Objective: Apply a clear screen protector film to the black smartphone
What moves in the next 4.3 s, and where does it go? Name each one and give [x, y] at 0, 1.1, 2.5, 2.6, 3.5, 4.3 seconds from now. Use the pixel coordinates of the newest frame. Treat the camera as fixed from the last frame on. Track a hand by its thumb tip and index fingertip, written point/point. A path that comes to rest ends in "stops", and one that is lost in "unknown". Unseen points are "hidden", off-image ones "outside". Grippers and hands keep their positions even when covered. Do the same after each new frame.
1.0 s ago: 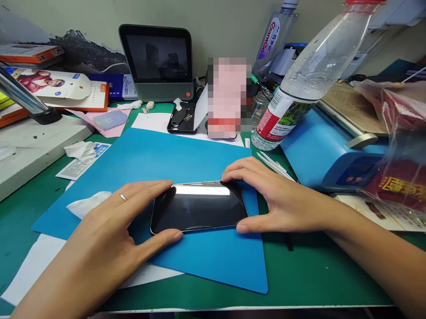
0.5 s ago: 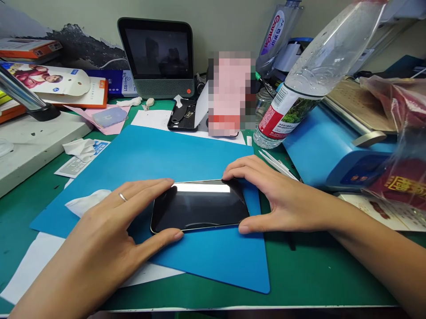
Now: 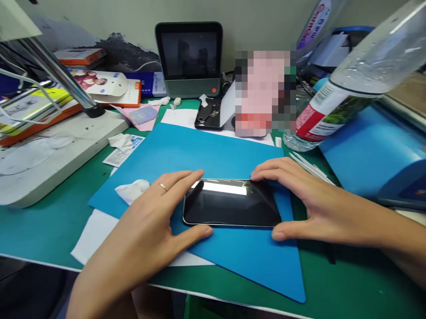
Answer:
white cleaning wipe: [132, 191] [164, 194] [282, 214] [280, 213] [216, 193] [195, 194]
left hand: [207, 220]/[204, 172] [168, 186]/[168, 194] [273, 208]/[280, 217] [268, 205]/[275, 212] [213, 190]/[214, 196] [193, 190]/[191, 198]
right hand: [270, 236]/[250, 182] [276, 202]/[247, 178] [326, 209]/[259, 199] [321, 208]/[258, 197] [325, 199]/[255, 185] [334, 191]/[254, 175]

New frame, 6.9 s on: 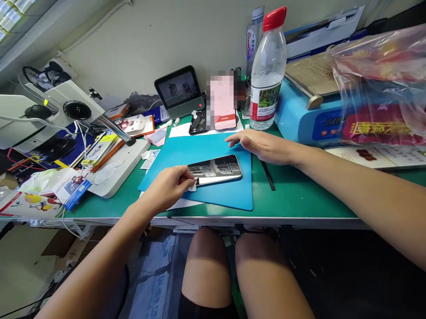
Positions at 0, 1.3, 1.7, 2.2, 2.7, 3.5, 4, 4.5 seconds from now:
white cleaning wipe: [192, 185] [211, 169] [198, 168] [231, 168] [231, 162] [212, 167] [189, 169] [194, 170]
left hand: [192, 180]/[190, 186] [204, 166]/[205, 169] [198, 164]/[198, 168] [226, 168]/[225, 169] [227, 159]/[226, 158] [209, 164]/[208, 169] [189, 168]/[185, 173] [192, 168]/[188, 172]
right hand: [241, 138]/[223, 145] [242, 137]/[221, 145] [242, 139]/[220, 140] [241, 142]/[220, 138] [238, 148]/[220, 143] [239, 144]/[222, 144] stops

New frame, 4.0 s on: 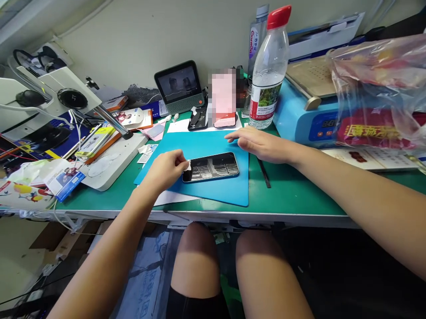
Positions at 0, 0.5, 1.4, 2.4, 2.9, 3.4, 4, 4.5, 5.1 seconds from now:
white cleaning wipe: [187, 165] [192, 166] [200, 164] [175, 154] stops
left hand: [187, 163]/[183, 169] [190, 164]/[187, 167] [197, 162]/[196, 166] [195, 176]/[186, 154] [192, 177]/[185, 160] [191, 177]/[186, 157] [192, 178]/[182, 157] [192, 178]/[184, 157] [192, 178]/[185, 159]
right hand: [236, 141]/[222, 140] [236, 142]/[222, 142] [235, 145]/[222, 147] [222, 159]/[217, 147] [188, 155]/[186, 161] [189, 154]/[185, 160] [190, 154]/[184, 161] [185, 154]/[184, 161] [183, 153]/[183, 160]

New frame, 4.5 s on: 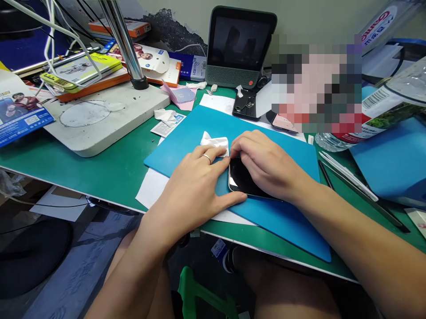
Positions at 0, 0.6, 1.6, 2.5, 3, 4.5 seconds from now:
clear screen protector with black border: [258, 181] [259, 181] [263, 184] [270, 179] [268, 151] [269, 152]
white cleaning wipe: [215, 143] [215, 143] [215, 143] [215, 143] [213, 149] [241, 178]
left hand: [244, 194]/[234, 155] [244, 194]/[235, 158] [248, 197]/[238, 159] [251, 172]/[234, 164] [226, 165]/[226, 157] [310, 234]/[260, 172]
right hand: [241, 153]/[233, 160] [242, 151]/[235, 161] [246, 148]/[234, 153] [305, 185]/[299, 176] [302, 135]/[292, 143] [313, 137]/[281, 137]

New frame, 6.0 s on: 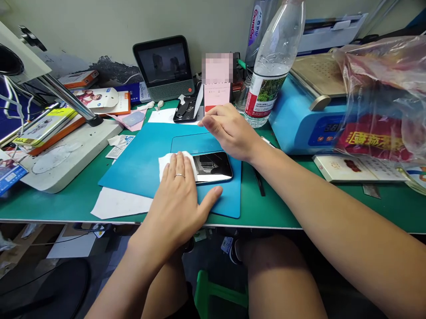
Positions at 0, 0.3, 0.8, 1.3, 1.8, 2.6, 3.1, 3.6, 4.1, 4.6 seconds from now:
white cleaning wipe: [177, 166] [213, 161] [196, 176] [167, 173] [218, 170] [200, 162] [188, 174] [209, 163] [186, 170] [184, 162]
left hand: [218, 188]/[188, 158] [272, 191]/[229, 153] [243, 208]/[210, 167] [198, 195]/[175, 165] [282, 202]/[235, 161] [245, 183]/[210, 151] [223, 202]/[199, 167] [253, 187]/[219, 152] [215, 196]/[196, 162] [230, 184]/[193, 153]
right hand: [206, 120]/[196, 133] [209, 119]/[196, 132] [212, 114]/[200, 127] [209, 116]/[204, 129] [214, 111]/[204, 126] [220, 111]/[204, 133] [223, 111]/[203, 130] [223, 111]/[201, 130] [222, 110]/[199, 127] [220, 110]/[198, 127]

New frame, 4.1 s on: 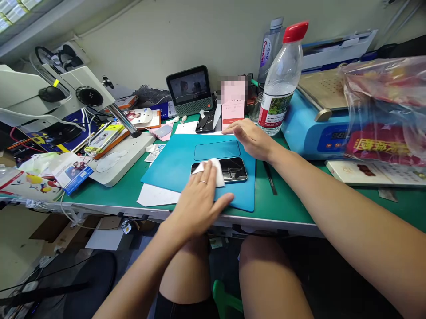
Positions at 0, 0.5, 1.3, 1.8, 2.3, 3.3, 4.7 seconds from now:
white cleaning wipe: [208, 172] [206, 166] [221, 177] [193, 172] [238, 167] [202, 166] [186, 176]
left hand: [232, 193]/[215, 166] [245, 184]/[213, 159] [259, 213]/[232, 171] [220, 192]/[201, 166] [296, 198]/[251, 162] [234, 182]/[211, 160] [205, 188]/[196, 170]
right hand: [238, 126]/[218, 138] [236, 126]/[218, 138] [235, 127]/[220, 138] [235, 128]/[223, 142] [236, 128]/[222, 140] [226, 134]/[222, 143] [238, 181]/[227, 144]

